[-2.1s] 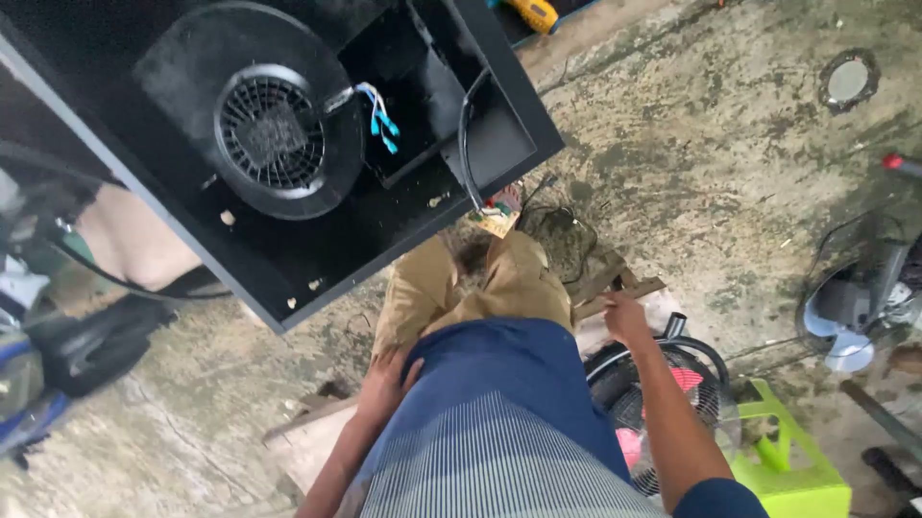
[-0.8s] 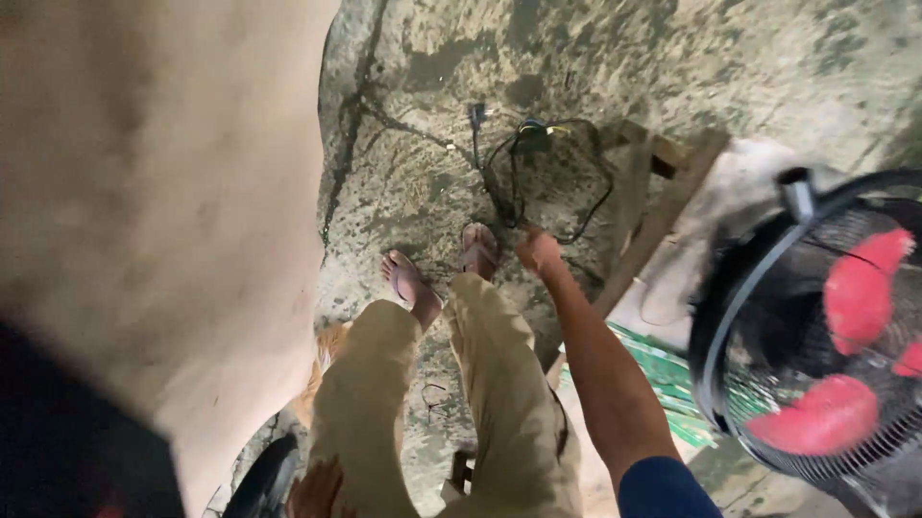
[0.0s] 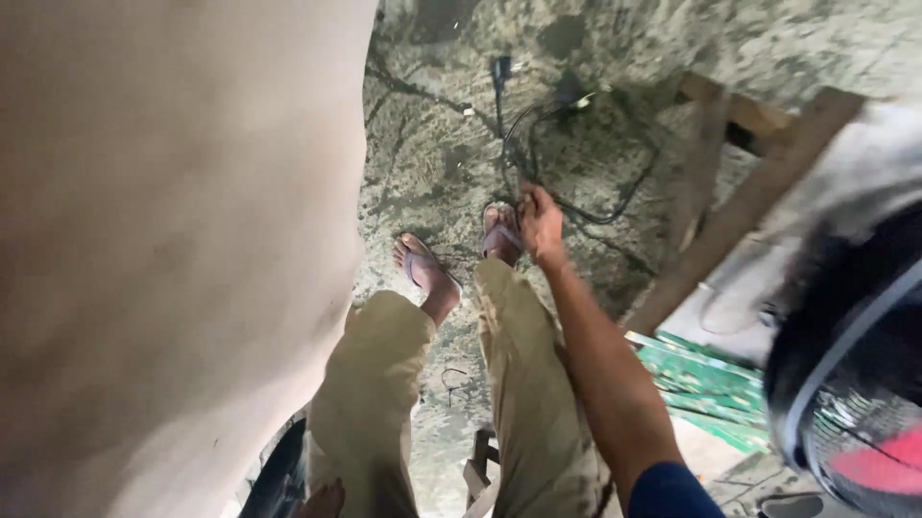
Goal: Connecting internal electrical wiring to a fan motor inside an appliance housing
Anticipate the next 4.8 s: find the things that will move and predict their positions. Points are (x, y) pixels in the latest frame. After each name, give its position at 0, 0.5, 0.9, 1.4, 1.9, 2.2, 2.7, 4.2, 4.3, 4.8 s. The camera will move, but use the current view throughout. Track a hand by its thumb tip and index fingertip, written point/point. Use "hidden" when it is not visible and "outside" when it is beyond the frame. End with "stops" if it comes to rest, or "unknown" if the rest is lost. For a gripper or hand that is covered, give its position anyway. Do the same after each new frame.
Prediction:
black power cord with coloured wire ends: (555, 180) outside outside outside hidden hidden outside outside outside outside
right hand: (529, 199)/(521, 187) outside outside outside outside unknown

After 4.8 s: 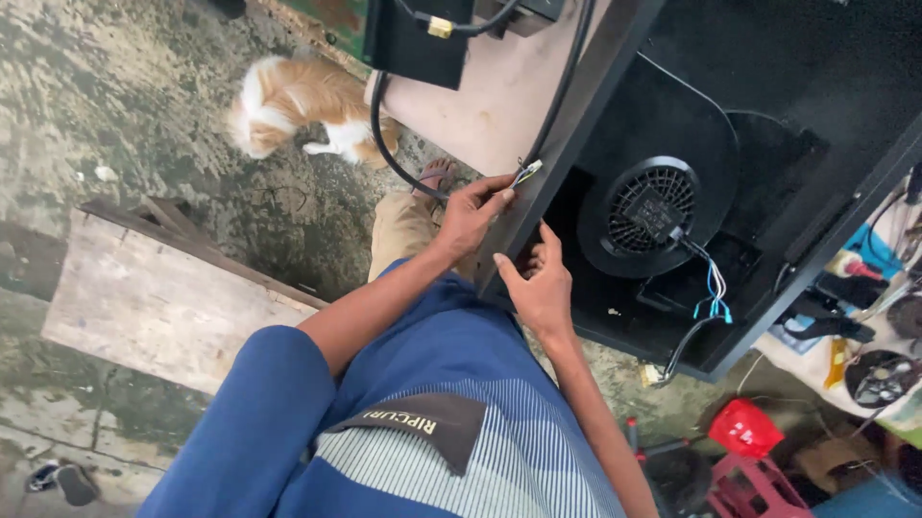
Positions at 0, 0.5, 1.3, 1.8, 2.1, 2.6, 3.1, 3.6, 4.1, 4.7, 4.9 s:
black power cord with coloured wire ends: (507, 186) (491, 201) (489, 177) (506, 176) (508, 169) (508, 167) (516, 161) (510, 167) (509, 169) stops
thick black looped cable: (527, 158) (527, 158) (485, 143) (494, 148) (500, 142) (519, 141) stops
left hand: (507, 190)/(510, 179) (485, 203)/(489, 207) (492, 184)/(494, 173) (491, 196)/(502, 173) (506, 185)/(504, 188) (506, 162)/(505, 166) (521, 162)/(519, 155) (516, 163)/(512, 155) (507, 165)/(522, 156) (506, 175)/(512, 168) (507, 167)/(518, 161)
right hand: (502, 254)/(545, 222) (543, 131)/(574, 81) (483, 94)/(493, 73) (488, 103)/(498, 79) (499, 110)/(506, 79) (571, 173)/(588, 156) (523, 219)/(537, 207) (542, 239)/(556, 225) stops

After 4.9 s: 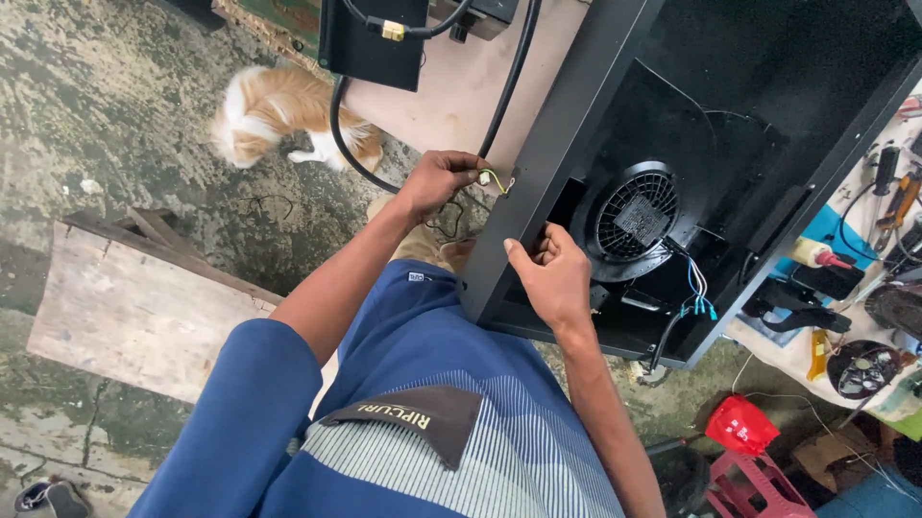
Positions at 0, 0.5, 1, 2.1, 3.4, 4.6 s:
black power cord with coloured wire ends: (478, 181) (485, 177) (495, 162) (494, 178) (490, 193) (492, 191)
left hand: (477, 172)/(488, 166) (478, 152)/(505, 157) (494, 149)/(514, 154) (496, 165)/(498, 170) (493, 177)/(497, 171) (481, 187)/(497, 168)
right hand: (510, 244)/(525, 226) (506, 241)/(522, 226) (501, 240)/(519, 224) (502, 237)/(517, 222) (512, 233)/(526, 216) (521, 226)/(523, 205)

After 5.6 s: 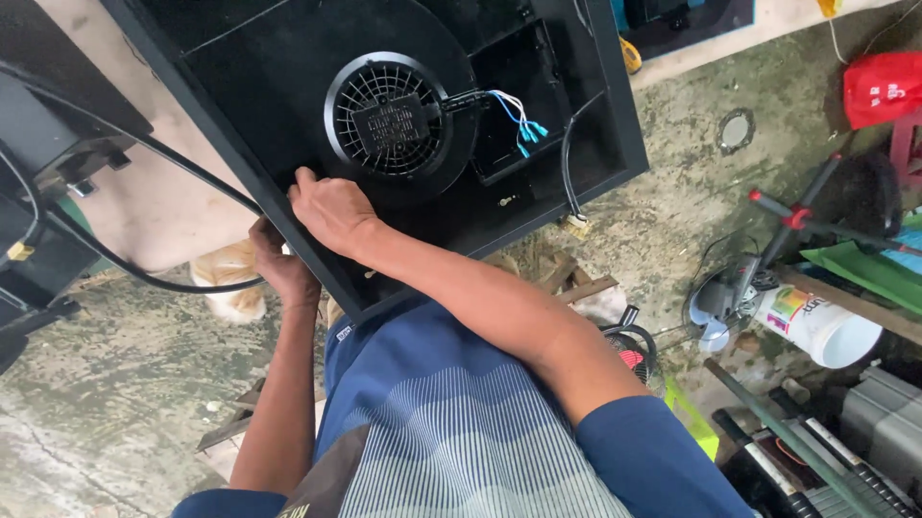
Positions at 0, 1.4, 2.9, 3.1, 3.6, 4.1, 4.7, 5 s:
black power cord with coloured wire ends: (285, 245) (271, 226) (281, 250) (268, 247) (274, 235) (269, 239) (291, 226) (289, 223)
left hand: (306, 227)/(272, 218) (261, 233)/(257, 224) (293, 272)/(276, 257) (272, 261)/(261, 247) (266, 250)/(272, 231) (247, 247)/(257, 233) (284, 225)/(290, 213) (284, 217)/(291, 208)
right hand: (309, 196)/(307, 198) (314, 209)/(309, 205) (333, 210)/(308, 193) (326, 211)/(299, 190) (324, 202)/(302, 194) (328, 201)/(306, 195) (338, 209)/(313, 197) (336, 217)/(318, 210)

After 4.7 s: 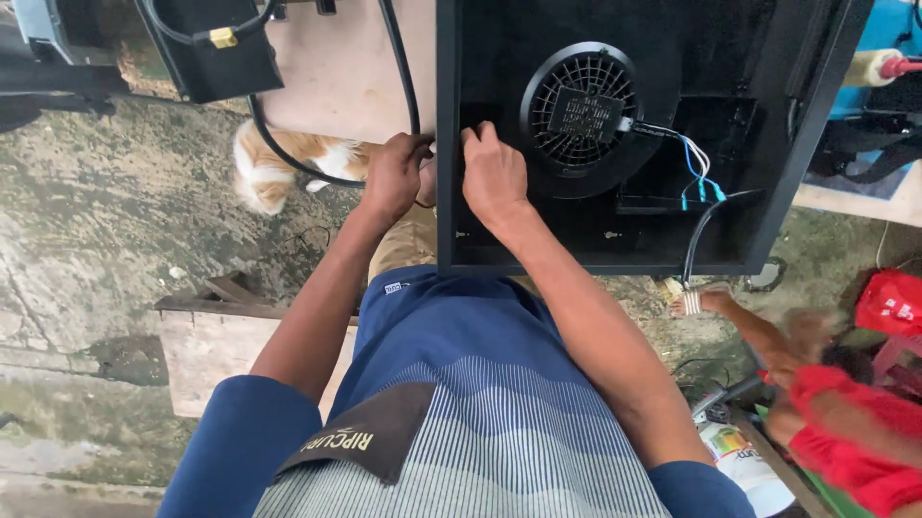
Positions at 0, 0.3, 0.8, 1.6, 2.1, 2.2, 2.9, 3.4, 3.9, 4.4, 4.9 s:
black power cord with coloured wire ends: (429, 150) (429, 146) (463, 157) (428, 170) (467, 156) (470, 158) (500, 156) (507, 191) (556, 202) (595, 233) (599, 271)
left hand: (424, 145)/(433, 137) (427, 138)/(436, 134) (423, 150)/(429, 141) (432, 178)/(427, 168) (414, 162)/(420, 155) (416, 159)/(422, 153) (416, 172)/(414, 169) (424, 195)/(420, 177) (478, 205)/(428, 170) (459, 209)/(449, 201) (478, 203)/(452, 176)
right hand: (481, 158)/(464, 135) (476, 165)/(467, 150) (489, 187)/(478, 177) (476, 155)/(471, 151) (492, 182)/(487, 181) (490, 183)/(485, 183) (533, 191)/(522, 187) (578, 249)/(569, 243) (652, 280)/(645, 272) (742, 332)/(729, 325) (775, 319)/(753, 305)

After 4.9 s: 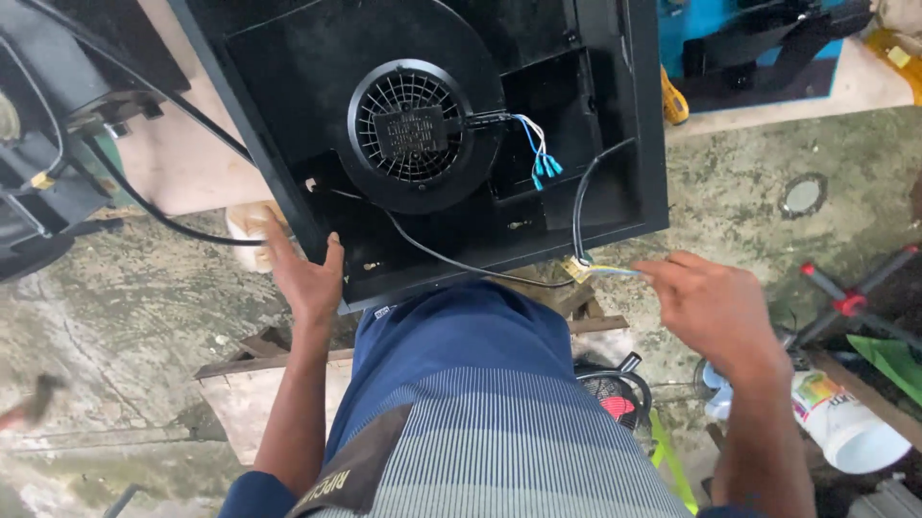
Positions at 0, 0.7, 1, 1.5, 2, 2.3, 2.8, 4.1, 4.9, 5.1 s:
black power cord with coloured wire ends: (468, 268) (473, 290) (464, 297) (443, 285) (460, 284) (468, 291) (449, 270) (434, 276) (465, 280) (471, 273)
motor wire bundle with blue connectors: (537, 147) (537, 147) (537, 147) (537, 147) (537, 147) (537, 147) (537, 147) (537, 147) (504, 122) (498, 120)
left hand: (330, 235)/(287, 219) (427, 220)/(368, 160) (424, 217)/(362, 141) (410, 212)/(357, 134) (413, 214)/(351, 138) (416, 215)/(360, 149) (561, 252)/(554, 202) (541, 238)/(544, 219) (508, 182)/(506, 130) (500, 162)/(484, 117)
right hand: (658, 274)/(637, 263) (584, 229)/(574, 227) (538, 196)/(546, 175) (529, 194)/(528, 180) (529, 193)/(528, 185) (517, 198)/(521, 191) (554, 224)/(550, 224) (577, 203)/(580, 190) (554, 178)/(550, 167) (542, 150)/(537, 143)

